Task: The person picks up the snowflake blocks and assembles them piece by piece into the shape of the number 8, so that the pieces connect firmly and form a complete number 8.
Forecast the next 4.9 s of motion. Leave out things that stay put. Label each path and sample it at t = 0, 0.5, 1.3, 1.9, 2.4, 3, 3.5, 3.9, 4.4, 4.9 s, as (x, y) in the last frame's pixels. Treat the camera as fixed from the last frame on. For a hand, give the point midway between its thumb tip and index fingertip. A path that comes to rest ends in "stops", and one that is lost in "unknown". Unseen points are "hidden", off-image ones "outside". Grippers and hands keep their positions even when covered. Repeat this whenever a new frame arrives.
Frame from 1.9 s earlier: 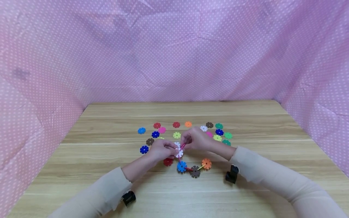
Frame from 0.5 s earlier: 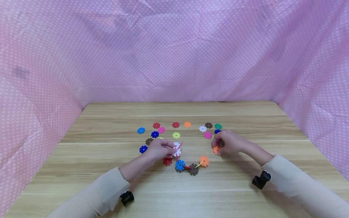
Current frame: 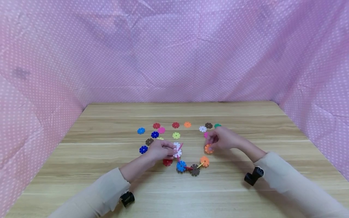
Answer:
multicolored snowflake block chain: (182, 167) (183, 167) (184, 168) (183, 167) (183, 167) (181, 166) (188, 167) (188, 173) stops
orange snowflake block: (208, 149) (195, 147) (188, 142) (189, 142) (188, 142) (187, 143) (186, 143) (184, 147) stops
left hand: (175, 152) (176, 152) (178, 153) (178, 152) (178, 152) (177, 152) (178, 153) (177, 149) (181, 146) (180, 146)
right hand: (208, 149) (193, 146) (187, 141) (186, 141) (186, 141) (184, 142) (186, 142) (184, 146) (186, 144) (203, 130)

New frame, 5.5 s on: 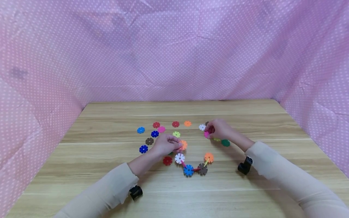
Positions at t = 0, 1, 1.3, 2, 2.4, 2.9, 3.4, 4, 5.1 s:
pink snowflake block: (207, 134) (191, 141) (189, 142) (191, 144) stops
yellow snowflake block: (217, 139) (217, 139) (217, 139) (217, 139) (217, 139) (217, 139) (215, 137) (207, 138) (198, 142)
right hand: (206, 136) (189, 142) (188, 142) (189, 146) (191, 144) (212, 135) (215, 138) (206, 137) (196, 141)

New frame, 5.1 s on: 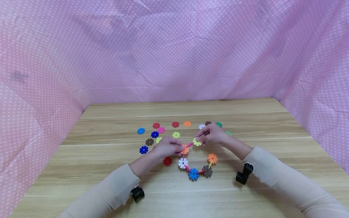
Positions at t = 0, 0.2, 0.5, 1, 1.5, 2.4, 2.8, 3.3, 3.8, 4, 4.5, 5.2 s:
multicolored snowflake block chain: (194, 174) (193, 175) (192, 177) (194, 173) (206, 179) (204, 180) stops
orange snowflake block: (185, 149) (185, 150) (186, 151) (185, 148) (189, 158) (183, 161) (184, 161) (182, 161) stops
pink snowflake block: (190, 145) (190, 146) (190, 147) (189, 144) (191, 152) (186, 155) (186, 154) (185, 155) stops
yellow snowflake block: (197, 142) (197, 142) (197, 144) (195, 142) (194, 146) (189, 149) (189, 148) (188, 148) (186, 149) stops
dark green snowflake block: (226, 142) (226, 142) (226, 142) (226, 142) (226, 142) (226, 142) (226, 142) (226, 142) (226, 142) (226, 142) (225, 142) (210, 144)
left hand: (183, 149) (183, 150) (184, 150) (183, 147) (185, 156) (186, 148) (186, 148) (184, 148) stops
right hand: (195, 141) (195, 141) (194, 143) (193, 140) (195, 144) (190, 146) (189, 146) (200, 141) (220, 135) (225, 138) (225, 143) (209, 145)

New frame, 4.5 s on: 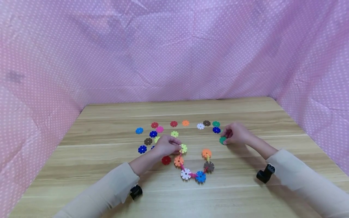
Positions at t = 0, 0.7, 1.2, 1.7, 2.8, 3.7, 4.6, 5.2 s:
multicolored snowflake block chain: (201, 177) (200, 177) (200, 177) (201, 177) (204, 178) (214, 171) stops
orange snowflake block: (179, 161) (179, 161) (179, 161) (180, 162) (182, 164) (188, 167) stops
pink snowflake block: (181, 154) (181, 154) (181, 155) (181, 155) (183, 157) (187, 160) stops
dark green snowflake block: (223, 140) (208, 143) (193, 146) (189, 144) stops
right hand: (223, 142) (207, 143) (192, 146) (189, 146) (187, 147) (192, 145) (223, 134) (223, 135)

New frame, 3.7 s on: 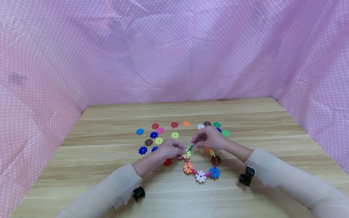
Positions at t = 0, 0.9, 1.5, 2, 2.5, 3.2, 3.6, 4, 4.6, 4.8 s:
light green snowflake block: (226, 133) (226, 133) (224, 133) (218, 137) (211, 139) (203, 142) (197, 143) (194, 144) stops
right hand: (193, 146) (224, 135) (224, 136) (218, 137) (210, 139) (201, 142) (196, 143) (194, 143) stops

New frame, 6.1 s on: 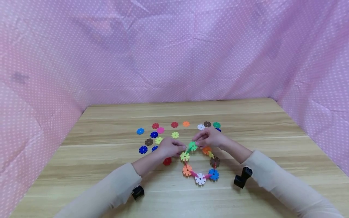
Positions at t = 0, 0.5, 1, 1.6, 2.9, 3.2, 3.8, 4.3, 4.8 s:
light green snowflake block: (193, 147) (191, 147) (189, 147) (186, 147) stops
dark blue snowflake block: (219, 130) (219, 130) (219, 130) (219, 130) (218, 131) (217, 133) (209, 134) (200, 138) (193, 143)
right hand: (194, 144) (195, 142) (211, 127) (217, 134) (218, 133) (217, 133) (209, 134) (203, 138) (195, 144)

